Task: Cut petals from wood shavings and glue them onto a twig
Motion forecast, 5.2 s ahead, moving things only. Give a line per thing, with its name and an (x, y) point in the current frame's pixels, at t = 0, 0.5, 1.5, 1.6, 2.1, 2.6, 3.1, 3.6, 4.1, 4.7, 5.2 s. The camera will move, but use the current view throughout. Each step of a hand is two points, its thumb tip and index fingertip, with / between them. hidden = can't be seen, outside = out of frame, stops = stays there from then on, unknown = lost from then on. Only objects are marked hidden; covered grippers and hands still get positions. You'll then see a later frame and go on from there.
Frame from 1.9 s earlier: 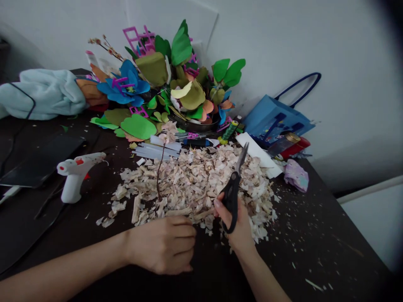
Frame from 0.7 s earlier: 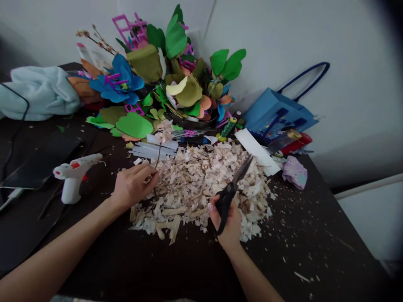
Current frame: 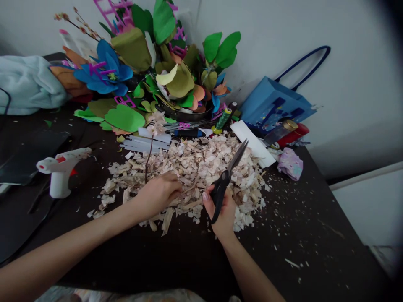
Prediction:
black scissors: (225, 179) (224, 178) (209, 178) (208, 178) (210, 178) (205, 179) (204, 180) (206, 179) (207, 179) (212, 178) (215, 177)
small wood shaving petal: hidden hidden (182, 193) (184, 195) (185, 202) (182, 203) (182, 203) (184, 203) (185, 203) (189, 201) (193, 202)
left hand: (180, 189)/(180, 194) (180, 191)/(178, 195) (181, 189)/(176, 195) (183, 191)/(178, 197) (186, 201)/(181, 204) (184, 201)/(179, 204) (186, 202)/(182, 204) (187, 207)/(183, 208) (186, 204)/(183, 207) (184, 204)/(169, 216) (185, 246)/(184, 242)
right hand: (204, 194)/(207, 192) (204, 193)/(208, 192) (190, 199)/(195, 195) (188, 201)/(193, 195) (190, 201)/(195, 196) (186, 202)/(192, 197) (186, 205)/(191, 198) (187, 204)/(192, 198) (189, 203)/(193, 198) (193, 200)/(197, 196) (194, 199)/(198, 194)

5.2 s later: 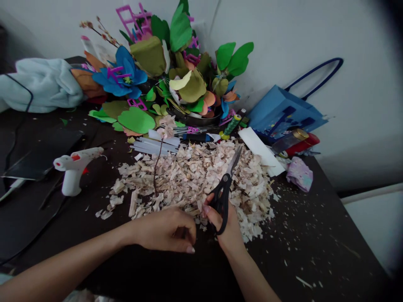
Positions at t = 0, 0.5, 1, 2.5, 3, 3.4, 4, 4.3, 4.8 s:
left hand: (195, 255)/(193, 250) (192, 275)/(191, 276) (188, 286)/(187, 288) (151, 208)/(159, 212) (156, 211)/(158, 217) (166, 187)/(166, 188) (161, 179)/(162, 180) (162, 181)/(163, 181) (166, 191)/(168, 191)

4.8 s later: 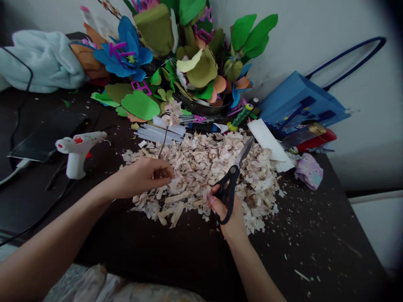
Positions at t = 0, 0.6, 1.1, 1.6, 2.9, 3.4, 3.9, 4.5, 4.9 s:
black scissors: (232, 176) (221, 179) (224, 180) (225, 180) (231, 175) (233, 176) (233, 175) (232, 175) (228, 177)
small wood shaving petal: (208, 197) (197, 201) (198, 200) (199, 200) (209, 196) (211, 196) (211, 196) (199, 194) (200, 199)
left hand: (170, 179)/(173, 180) (196, 199)/(195, 197) (201, 199)/(196, 206) (201, 198)/(196, 206) (190, 170)/(188, 171) (190, 167)/(187, 170) (189, 167)/(187, 170) (198, 188)/(194, 192) (200, 194)/(195, 197)
right hand: (210, 196)/(213, 192) (201, 202)/(206, 196) (202, 201)/(207, 196) (203, 202)/(208, 197) (210, 194)/(214, 193) (212, 195)/(217, 193) (212, 195)/(217, 193) (210, 198)/(213, 193) (206, 202)/(209, 195)

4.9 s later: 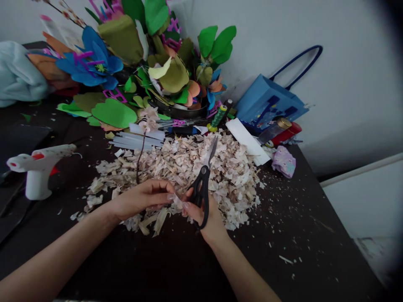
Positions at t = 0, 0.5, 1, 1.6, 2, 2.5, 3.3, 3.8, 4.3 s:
black scissors: (204, 176) (207, 178) (202, 181) (208, 176) (205, 178) (198, 182) (195, 182) (194, 182) (199, 180)
small wood shaving petal: (178, 202) (178, 202) (175, 201) (175, 198) (175, 194) (175, 200) (171, 203) (171, 203) (168, 193)
left hand: (178, 197)/(174, 200) (180, 204)/(177, 201) (180, 205)/(176, 202) (177, 202)/(173, 204) (176, 200)/(173, 201) (179, 203)/(174, 201) (174, 198)/(172, 201) (173, 200)/(172, 205) (167, 189)/(165, 193)
right hand: (183, 204)/(188, 197) (183, 202)/(189, 195) (181, 204)/(186, 197) (185, 198)/(191, 195) (182, 200)/(189, 195) (177, 206)/(185, 199) (177, 213)/(183, 202) (178, 213)/(183, 202) (183, 209)/(185, 203)

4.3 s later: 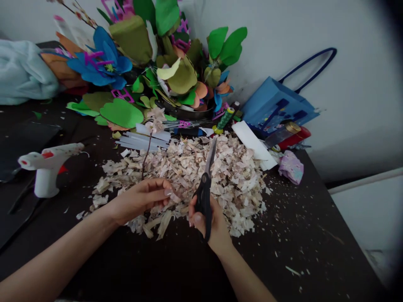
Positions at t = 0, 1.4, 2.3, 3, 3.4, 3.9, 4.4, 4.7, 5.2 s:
black scissors: (206, 185) (172, 210) (174, 209) (173, 208) (176, 207) (176, 208) (176, 206) (177, 206) (186, 197)
small wood shaving petal: (174, 196) (155, 168) (157, 170) (155, 169) (154, 169) (154, 170) (153, 170) (156, 171) (159, 174)
left hand: (173, 192)/(171, 196) (156, 169)/(151, 170) (159, 170)/(154, 173) (155, 169)/(154, 172) (156, 169)/(155, 173) (155, 169)/(154, 173) (154, 169)/(153, 172) (156, 169)/(154, 171) (161, 173)/(159, 176)
right hand: (190, 215)/(191, 207) (170, 235)/(172, 235) (170, 230)/(174, 235) (168, 231)/(176, 234) (175, 232)/(176, 234) (176, 230)/(179, 233) (174, 229)/(180, 233) (174, 230)/(175, 230) (175, 222)/(178, 217)

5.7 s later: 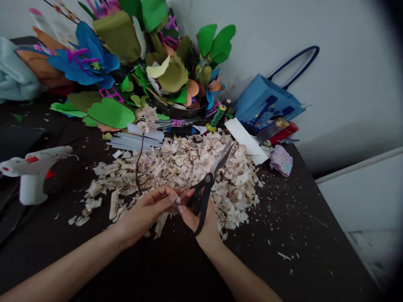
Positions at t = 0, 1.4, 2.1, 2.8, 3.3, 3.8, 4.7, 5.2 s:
black scissors: (207, 183) (203, 178) (204, 178) (172, 203) (169, 204) (169, 204) (182, 187) (182, 186)
small wood shaving petal: (176, 200) (178, 208) (176, 200) (153, 167) (150, 167) (149, 168) (164, 182) (177, 211)
left hand: (180, 195)/(177, 201) (181, 206)/(178, 211) (176, 198)/(175, 203) (149, 170)/(148, 171) (150, 169)/(148, 171) (150, 169)/(148, 170) (161, 182)/(164, 184) (178, 209)/(177, 214)
right hand: (181, 206)/(188, 198) (185, 213)/(189, 200) (195, 201)/(190, 203) (175, 226)/(170, 231) (169, 230)/(171, 234) (167, 229)/(171, 234) (192, 201)/(190, 195) (181, 209)/(181, 212)

